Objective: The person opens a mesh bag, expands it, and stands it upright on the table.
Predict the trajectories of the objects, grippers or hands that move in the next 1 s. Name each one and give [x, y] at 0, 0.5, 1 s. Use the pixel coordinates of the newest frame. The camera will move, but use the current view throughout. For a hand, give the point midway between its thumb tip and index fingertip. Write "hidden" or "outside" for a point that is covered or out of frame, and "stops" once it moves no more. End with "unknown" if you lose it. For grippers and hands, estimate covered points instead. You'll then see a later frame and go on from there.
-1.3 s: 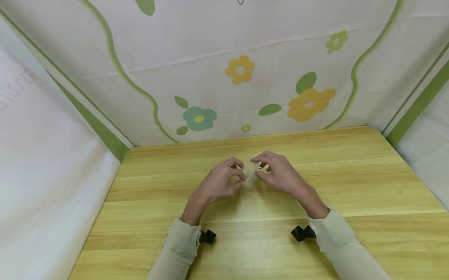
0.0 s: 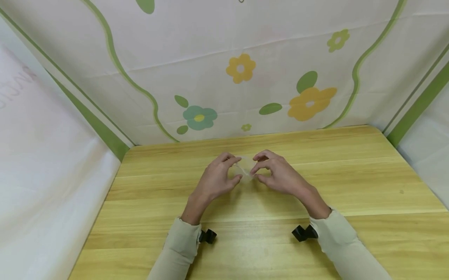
left hand: [241, 170] [242, 177] [244, 182]
right hand: [254, 177] [253, 169] [252, 167]

